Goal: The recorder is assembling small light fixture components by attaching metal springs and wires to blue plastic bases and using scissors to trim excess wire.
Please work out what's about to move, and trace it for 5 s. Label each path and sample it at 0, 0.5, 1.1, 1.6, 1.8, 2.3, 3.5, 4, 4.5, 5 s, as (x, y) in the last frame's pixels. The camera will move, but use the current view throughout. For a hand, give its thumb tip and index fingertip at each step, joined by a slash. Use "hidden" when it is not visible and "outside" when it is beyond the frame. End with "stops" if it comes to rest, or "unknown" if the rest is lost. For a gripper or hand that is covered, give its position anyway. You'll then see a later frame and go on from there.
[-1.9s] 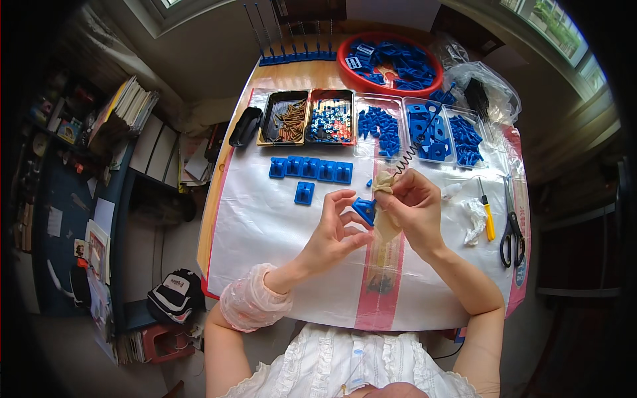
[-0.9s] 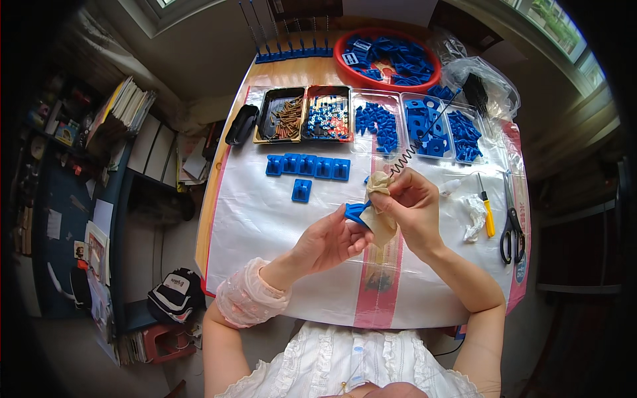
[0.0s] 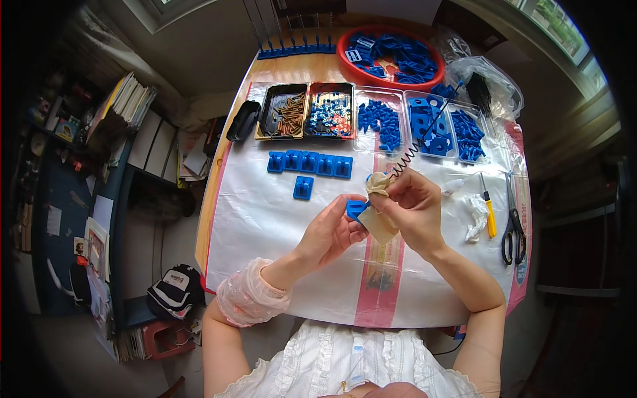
blue plastic base with coiled wire antenna: (365, 205) (364, 204) (363, 202) (366, 198) (367, 193) (349, 188) (359, 205) (374, 204) (374, 210) (377, 217)
beige cloth: (378, 211) (378, 210) (378, 209) (369, 212) (374, 210) (456, 234) (506, 211) stops
left hand: (339, 197)/(366, 199) (343, 198)/(368, 203) (338, 199)/(368, 201) (346, 198)/(371, 197) (340, 197)/(367, 200) (340, 195)/(360, 201) (349, 201)/(367, 211) (356, 209)/(371, 205) (359, 210)/(376, 206) (365, 214)/(381, 204)
right hand: (375, 197)/(386, 197) (374, 196)/(386, 195) (376, 191)/(388, 191) (372, 194)/(384, 193) (380, 188)/(391, 185) (453, 186)/(460, 184) (429, 182)/(428, 169) (397, 180)/(388, 179) (393, 197)/(386, 192) (391, 211)/(389, 203)

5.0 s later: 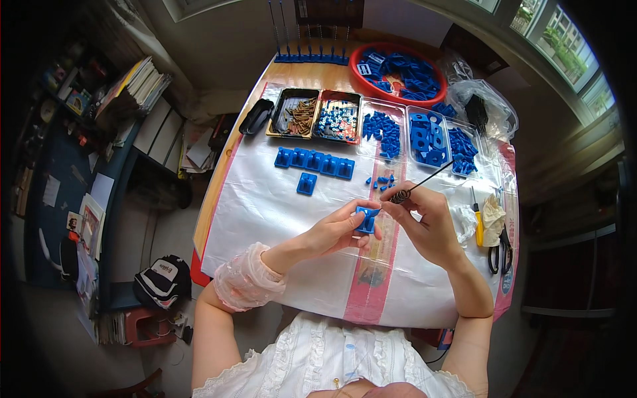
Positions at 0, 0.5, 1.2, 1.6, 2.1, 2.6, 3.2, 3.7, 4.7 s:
blue plastic base with coiled wire antenna: (374, 213) (374, 215) (313, 203) (252, 161) (246, 138) (238, 137) (315, 184) (345, 195) (354, 203)
left hand: (363, 210)/(378, 204) (371, 228)/(375, 230) (313, 214)/(325, 215) (260, 168)/(259, 167) (255, 142)/(255, 145) (246, 139)/(250, 140) (319, 190)/(330, 188) (343, 201)/(360, 199) (352, 207)/(365, 214)
right hand: (388, 206)/(386, 200) (387, 181)/(385, 191) (433, 180)/(427, 176) (435, 242)/(434, 241) (436, 241)/(433, 241) (434, 242)/(432, 242) (430, 248)/(427, 248) (427, 249)/(424, 248) (425, 250)/(423, 250)

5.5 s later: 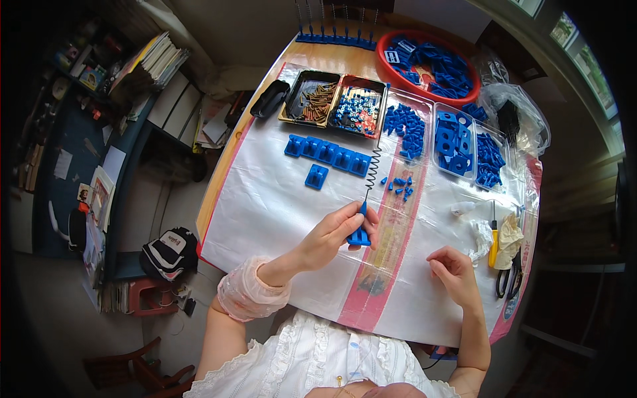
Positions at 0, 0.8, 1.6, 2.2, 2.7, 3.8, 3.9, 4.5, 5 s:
blue plastic base with coiled wire antenna: (363, 208) (364, 209) (361, 208) (360, 205) (356, 208) (363, 205) (366, 208) (386, 243) (401, 257)
left hand: (360, 214)/(375, 222) (362, 215)/(376, 221) (356, 204)/(378, 218) (359, 211)/(371, 222) (350, 196)/(368, 222) (366, 215)/(377, 227) (369, 219)/(376, 233) (390, 257)/(393, 254) (404, 269)/(409, 259)
right hand: (433, 263)/(430, 263) (432, 264)/(430, 263) (432, 265)/(429, 263) (432, 266)/(429, 264) (432, 266)/(429, 263) (431, 267)/(428, 264) (431, 267)/(428, 264) (411, 280)/(415, 261) (403, 289)/(414, 278)

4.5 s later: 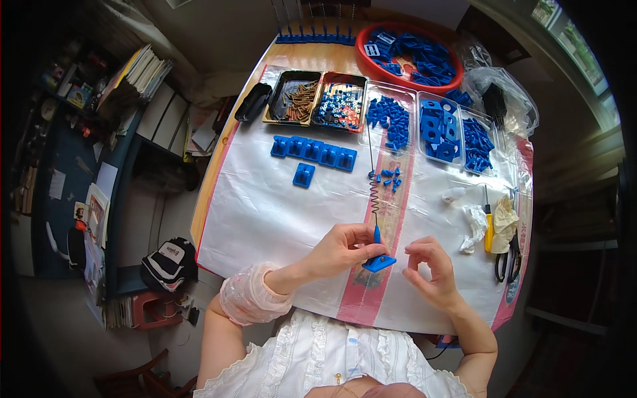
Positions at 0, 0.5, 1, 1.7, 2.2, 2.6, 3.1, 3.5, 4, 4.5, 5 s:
blue plastic base with coiled wire antenna: (377, 235) (394, 248) (392, 250) (366, 220) (369, 229) (371, 229) (373, 209) (363, 194) (362, 199) stops
black-handled scissors: (513, 242) (513, 242) (513, 242) (513, 242) (513, 240) (516, 239) (550, 239) (429, 219) (411, 234) stops
left hand: (383, 249)/(385, 246) (398, 260)/(402, 250) (396, 262)/(400, 252) (367, 212)/(374, 222) (371, 213)/(378, 224) (371, 219)/(383, 223) (373, 212)/(385, 203) (361, 199)/(373, 193) (365, 213)/(374, 202) stops
right hand: (406, 271)/(409, 251) (399, 280)/(409, 269) (397, 285)/(406, 275) (519, 263)/(524, 259) (507, 264)/(517, 259) (511, 263)/(519, 264) (535, 259)/(544, 256) (443, 249)/(458, 234) (426, 257)/(439, 242) stops

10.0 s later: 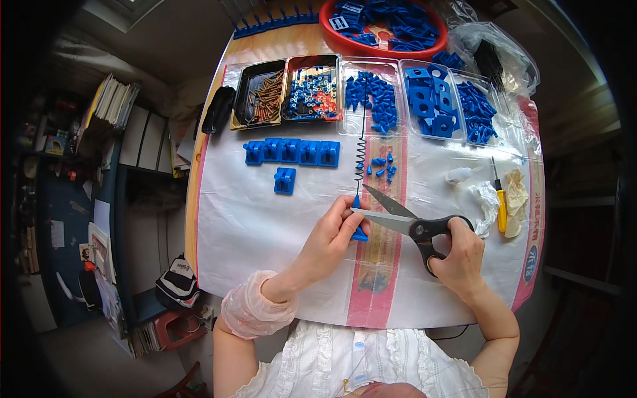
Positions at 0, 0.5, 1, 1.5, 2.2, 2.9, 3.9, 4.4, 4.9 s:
left hand: (360, 212)/(366, 211) (360, 213)/(367, 209) (360, 215)/(367, 213) (349, 201)/(364, 205) (359, 209)/(365, 209) (353, 212)/(365, 193) (360, 210)/(371, 200) stops

